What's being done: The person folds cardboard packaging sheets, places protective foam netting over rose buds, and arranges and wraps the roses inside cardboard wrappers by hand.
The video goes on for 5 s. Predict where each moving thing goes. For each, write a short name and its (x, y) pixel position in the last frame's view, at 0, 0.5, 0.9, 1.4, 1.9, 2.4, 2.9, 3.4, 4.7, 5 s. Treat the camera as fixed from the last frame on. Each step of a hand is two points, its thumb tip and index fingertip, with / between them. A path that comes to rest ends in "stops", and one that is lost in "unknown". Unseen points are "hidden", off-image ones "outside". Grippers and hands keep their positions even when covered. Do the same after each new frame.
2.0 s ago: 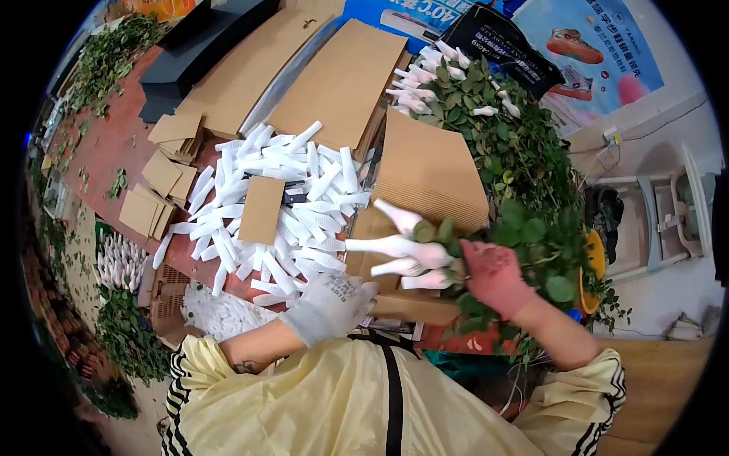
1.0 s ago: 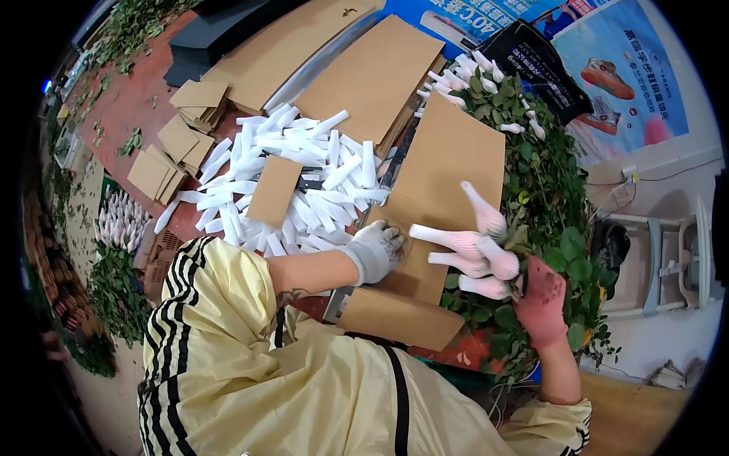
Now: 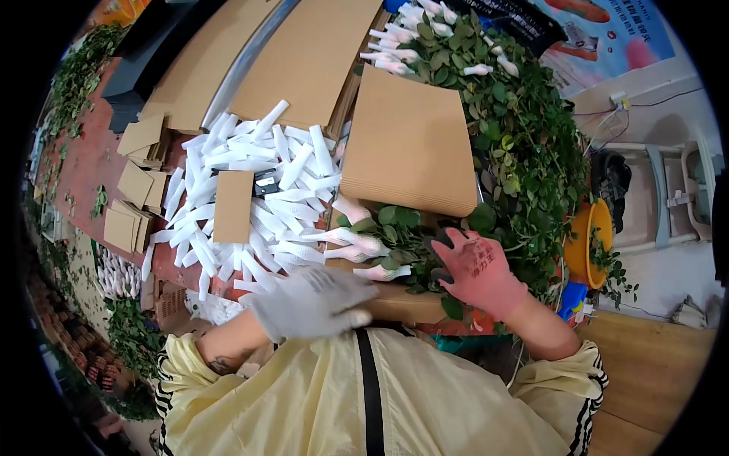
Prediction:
bunch of pink roses: (416, 245) (424, 240) (404, 252) (394, 236) (399, 235) (395, 235) (386, 237) (377, 237) (389, 241) (384, 241)
white foam net sleeve: hidden (445, 280) (369, 214) (376, 218) stops
left hand: (362, 321)/(374, 284) (356, 258)/(373, 230) (355, 266)/(373, 250) (334, 262)/(336, 239) (343, 245)/(338, 224) (334, 266)/(336, 259) (335, 265)/(340, 260) (350, 264)/(344, 259) (356, 256)/(366, 227) (339, 267)/(344, 253)
right hand: (442, 286)/(440, 242) (484, 292)/(478, 266) (425, 229)/(409, 212) (400, 276)/(393, 248) (401, 276)/(397, 252) (404, 275)/(392, 253) (382, 258)/(383, 247) (383, 244)/(381, 240) (386, 282)/(393, 267) (383, 280)/(388, 266)

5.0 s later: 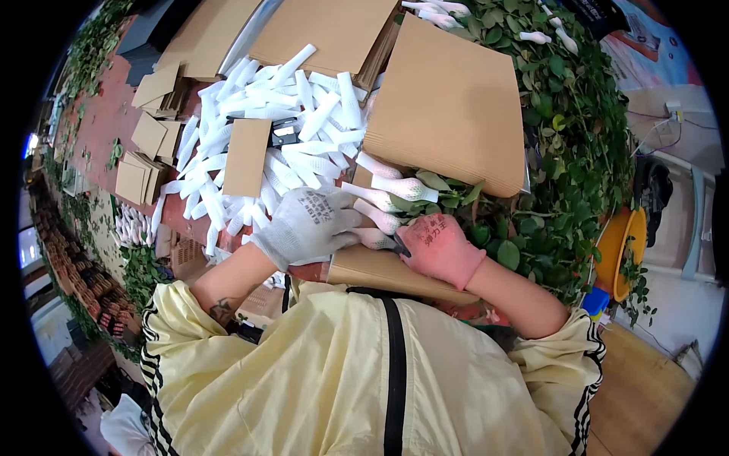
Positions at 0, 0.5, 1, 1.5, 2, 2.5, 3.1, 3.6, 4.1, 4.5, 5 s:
white foam net sleeve: (370, 237) (354, 226) hidden hidden hidden hidden hidden hidden hidden hidden hidden
white foam net sleeve: (379, 217) (379, 217) (379, 217) (373, 219) (362, 217) hidden hidden hidden hidden hidden hidden
white foam net sleeve: (371, 196) (371, 196) (371, 196) (371, 196) (371, 196) (371, 196) (371, 196) (370, 195) (374, 200) (311, 152) (311, 152)
left hand: (354, 236)/(362, 220) (314, 222)/(323, 208) (361, 260)/(359, 247) (362, 255)/(370, 238) (319, 215)/(331, 208) (364, 225)/(383, 220) (367, 240)/(383, 230) (364, 243)/(378, 233) (346, 198)/(347, 190) (348, 212)/(373, 196) (371, 231)/(381, 216)
right hand: (403, 255)/(411, 239) (404, 251)/(409, 237) (408, 249)/(414, 228) (402, 231)/(403, 221) (409, 230)/(405, 216) (408, 241)/(410, 229) (404, 253)/(407, 241) (409, 235)/(410, 208) (410, 224)/(407, 202) (412, 222)/(410, 210) (418, 229)/(422, 199)

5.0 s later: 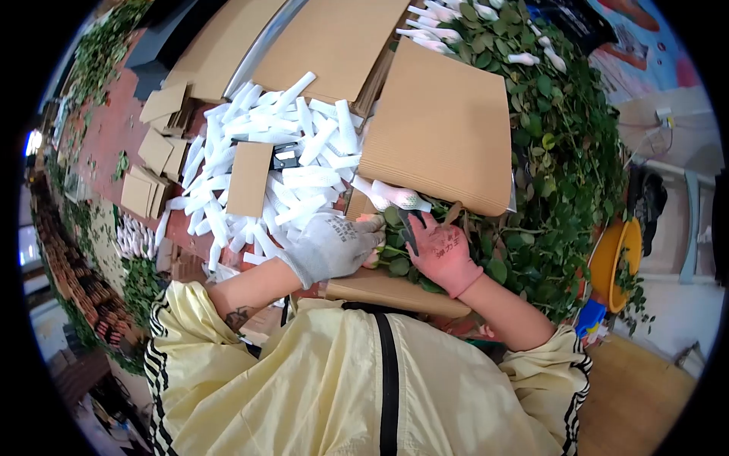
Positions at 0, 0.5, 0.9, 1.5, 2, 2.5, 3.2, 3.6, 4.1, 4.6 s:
bunch of pink roses: (399, 234) (408, 240) (408, 235) (407, 235) (410, 234) (411, 235) (410, 234) (416, 236) (409, 242) (409, 242)
white foam net sleeve: (371, 193) (371, 193) (371, 193) (377, 205) (377, 208) (369, 206) hidden hidden hidden hidden
white foam net sleeve: (402, 197) (394, 215) (392, 255) (397, 254) (397, 254) (397, 254) (397, 254) (415, 245) (374, 188) (374, 188)
left hand: (366, 251)/(376, 236) (367, 253)/(372, 241) (365, 252)/(373, 241) (358, 257)/(368, 247) (352, 210)/(358, 195) (336, 202)/(338, 194) (361, 231)/(385, 208) (366, 237)/(381, 213) (364, 246)/(387, 215) (360, 247)/(381, 220)
right hand: (410, 249)/(415, 221) (428, 236)/(430, 208) (416, 241)/(410, 218) (411, 228)/(408, 205) (411, 224)/(405, 203) (411, 220)/(405, 206) (425, 234)/(422, 211) (452, 261)/(450, 231) (412, 218)/(401, 203) (410, 218)/(401, 203)

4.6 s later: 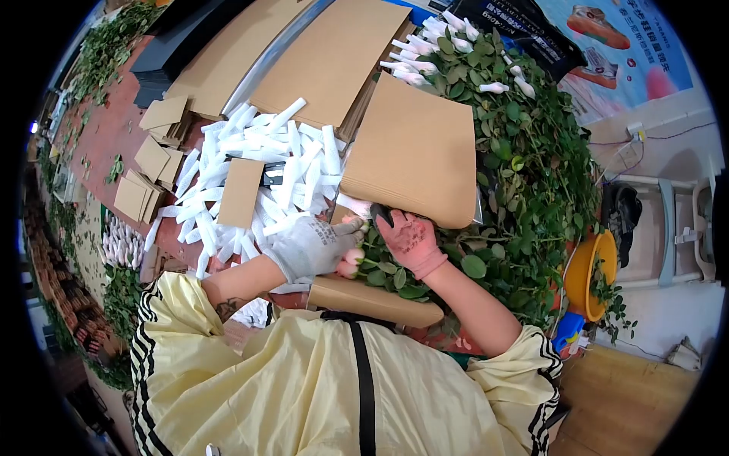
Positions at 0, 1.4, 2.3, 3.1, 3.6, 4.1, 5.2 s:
white foam net sleeve: (354, 205) hidden (243, 192) stops
left hand: (341, 257)/(360, 233) (339, 242)/(352, 230) (347, 251)/(363, 228) (349, 265)/(355, 254) (349, 267)/(353, 255) (348, 266)/(355, 255) (356, 226)/(362, 214)
right hand: (386, 232)/(378, 218) (393, 231)/(389, 221) (386, 244)/(387, 228) (377, 242)/(385, 227) (376, 239)/(382, 223) (383, 241)/(387, 223) (382, 254)/(385, 245)

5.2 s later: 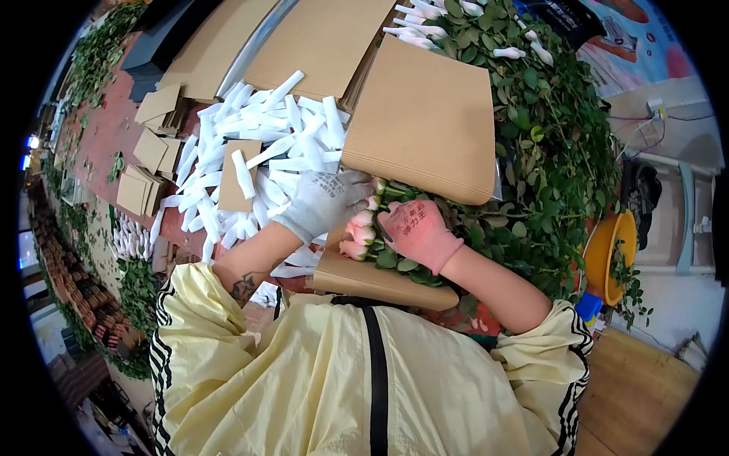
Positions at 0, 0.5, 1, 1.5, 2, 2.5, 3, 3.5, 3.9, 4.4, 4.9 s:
bunch of pink roses: (395, 226) (384, 223) (381, 223) (370, 221) (351, 218) (352, 216) (360, 214) (290, 210) (289, 204) (301, 206) (316, 200)
left hand: (363, 204)/(369, 190) (346, 224)/(351, 218) (354, 236)/(360, 224) (292, 221)/(290, 214) (372, 279)/(369, 262) (368, 278)/(357, 256) (385, 275)/(352, 247) (318, 234)/(320, 227) (338, 240)/(336, 234) (291, 199)/(293, 185) (303, 203)/(300, 182)
right hand: (393, 233)/(396, 224) (379, 248)/(381, 233) (377, 263)/(384, 252) (379, 267)/(378, 250) (383, 238)/(386, 219) (382, 230)/(378, 212) (393, 236)/(388, 217) (396, 238)/(387, 219) (399, 238)/(388, 219) (404, 233)/(390, 209) (415, 240)/(401, 210)

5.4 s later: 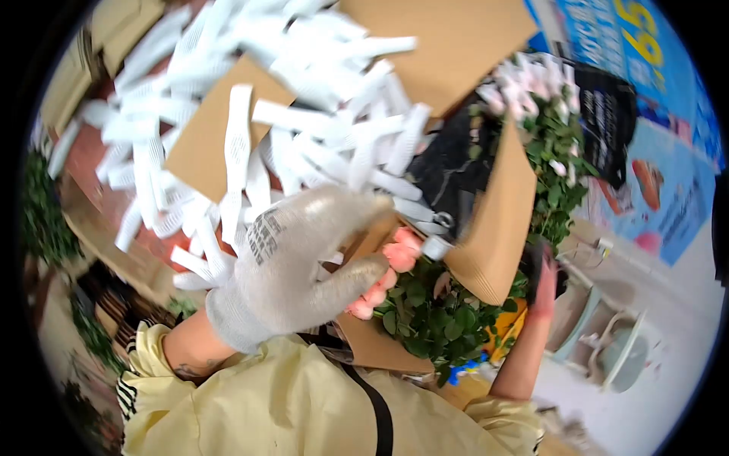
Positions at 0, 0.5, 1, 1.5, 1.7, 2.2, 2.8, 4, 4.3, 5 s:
large corrugated cardboard sheet: (496, 228) (477, 430) (396, 342) (394, 346) (396, 355) (420, 417) (414, 370) (408, 344) (403, 328) (411, 329)
small cardboard rectangle: (226, 128) (226, 128) (226, 128) (212, 38) (401, 266) (464, 370) (402, 293) (448, 309) stops
left hand: (366, 277)/(388, 206) (414, 413)/(479, 388) (296, 328)/(335, 260) (172, 94)/(169, 21) (378, 292)/(379, 251) (408, 431)/(408, 382) (373, 373)/(380, 358) (364, 362)/(359, 338) (351, 357)/(363, 325) (356, 364)/(362, 330)
right hand: (537, 249)/(531, 240) (546, 401)/(531, 391) (363, 317)/(358, 286) (364, 322)/(363, 290) (363, 325)/(380, 277) (474, 390)/(490, 344) (423, 300)/(427, 282) (595, 243)/(600, 229) (568, 177)/(571, 166) (560, 146)/(574, 141)

